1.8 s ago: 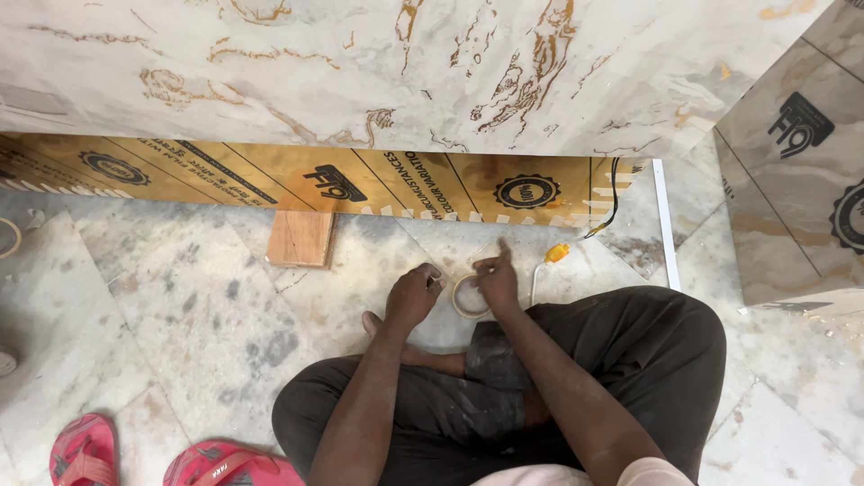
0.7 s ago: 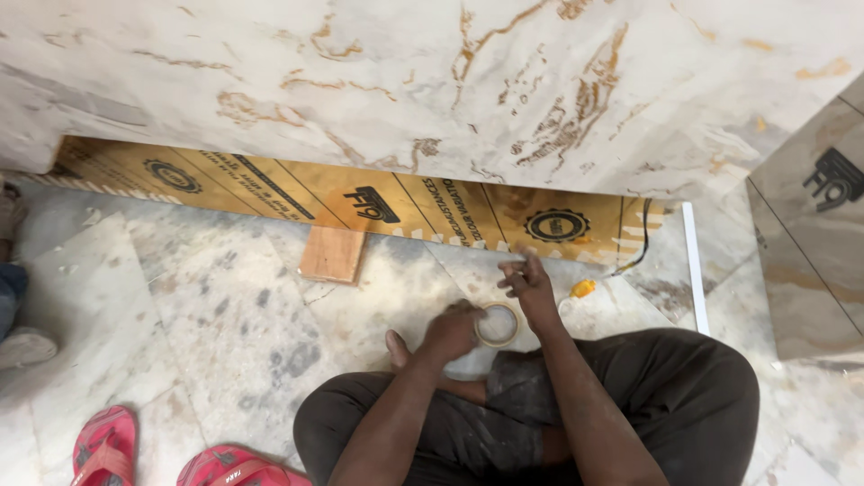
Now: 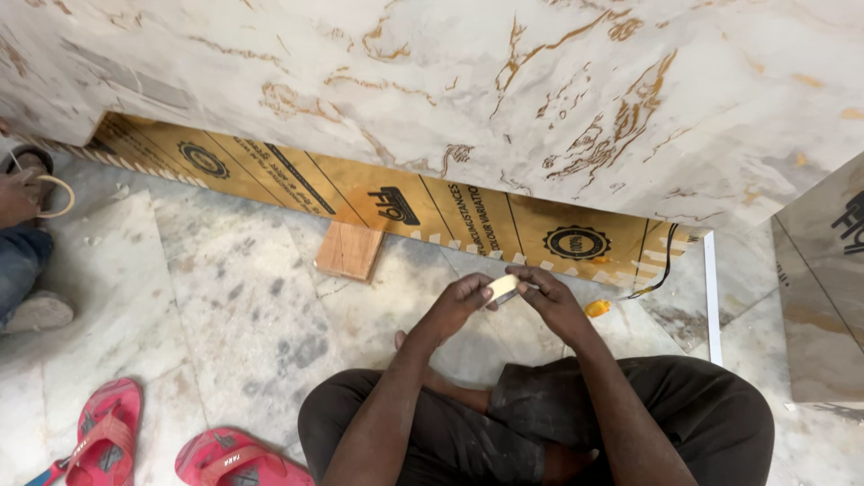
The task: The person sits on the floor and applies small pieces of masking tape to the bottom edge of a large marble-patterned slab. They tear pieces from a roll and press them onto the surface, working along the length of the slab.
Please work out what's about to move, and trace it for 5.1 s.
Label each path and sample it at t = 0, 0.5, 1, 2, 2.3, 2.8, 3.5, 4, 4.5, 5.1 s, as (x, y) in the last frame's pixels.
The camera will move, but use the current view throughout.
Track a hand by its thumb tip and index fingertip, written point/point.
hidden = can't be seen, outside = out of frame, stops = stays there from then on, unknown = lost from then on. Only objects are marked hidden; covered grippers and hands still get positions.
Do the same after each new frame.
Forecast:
left hand: (490, 290)/(497, 293) (481, 278)/(484, 264) (484, 282)/(486, 271) (477, 277)/(475, 271) (485, 285)/(483, 280) (484, 286)/(478, 284) (488, 286)/(473, 261) (492, 291)/(486, 289) (495, 293)/(488, 290) (497, 293)/(495, 291)
right hand: (520, 287)/(513, 274) (503, 309)/(509, 293) (499, 309)/(509, 290) (483, 316)/(497, 296) (489, 323)/(500, 299) (491, 318)/(498, 300) (505, 303)/(508, 287) (505, 300)/(508, 285) (508, 300)/(505, 288) (508, 294)/(505, 292)

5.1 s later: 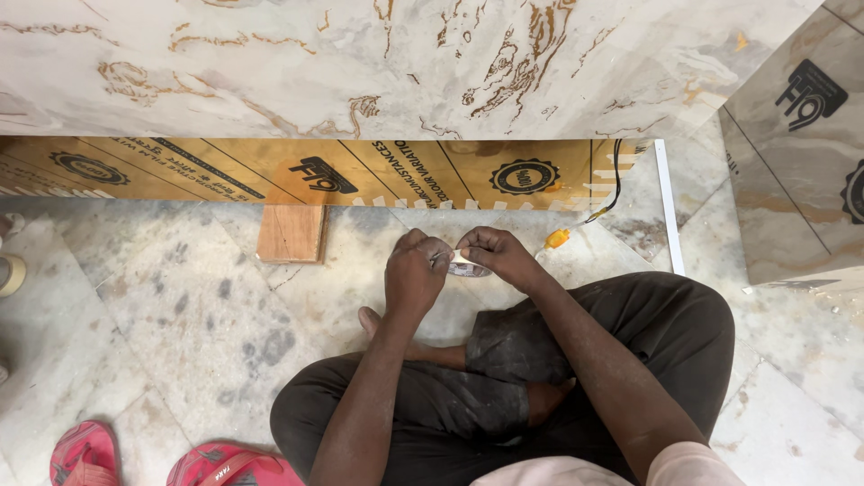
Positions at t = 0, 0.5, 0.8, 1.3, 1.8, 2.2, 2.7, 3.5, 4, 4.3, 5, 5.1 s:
roll of masking tape: (468, 261) (469, 274) (463, 282) (456, 293) stops
small piece of masking tape: hidden hidden (448, 239) (453, 250) (450, 255) (438, 250) (355, 245) hidden hidden hidden hidden hidden
left hand: (448, 256)/(447, 255) (457, 261)/(456, 255) (439, 242)/(436, 235) (447, 255)/(446, 247) (450, 258)/(448, 251) (435, 253)/(428, 243) (339, 237)/(341, 233) (333, 219)/(331, 212) stops
right hand: (464, 253)/(461, 251) (473, 245)/(469, 245) (474, 265)/(472, 236) (463, 253)/(460, 239) (459, 253)/(458, 247) (451, 255)/(451, 254) (368, 255)/(370, 250) (354, 226)/(352, 227) stops

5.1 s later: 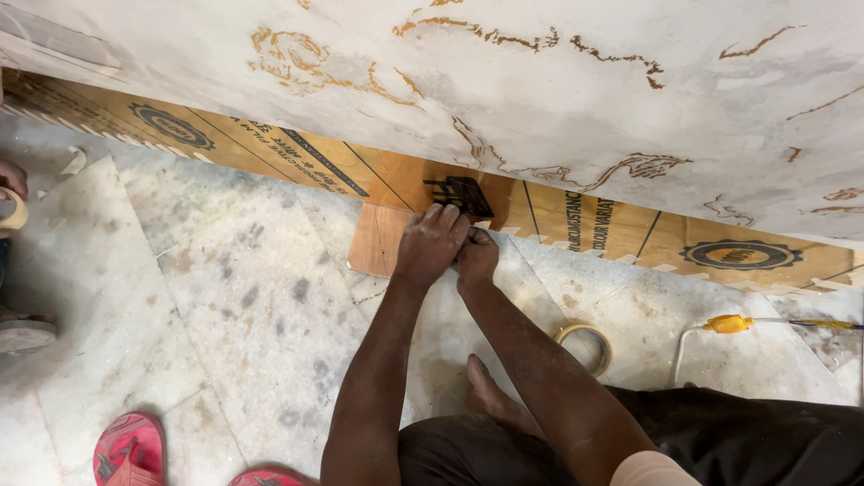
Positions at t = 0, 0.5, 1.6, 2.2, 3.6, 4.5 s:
left hand: (456, 232)/(457, 227) (456, 218)/(430, 222) (458, 231)/(429, 233) (451, 223)/(432, 229) (450, 225)/(452, 228) (464, 234)/(454, 228)
right hand: (460, 234)/(456, 231) (456, 227)/(457, 232) (458, 227)/(460, 232) (458, 228)/(456, 231) (465, 237)/(466, 244) (584, 330)/(581, 318)

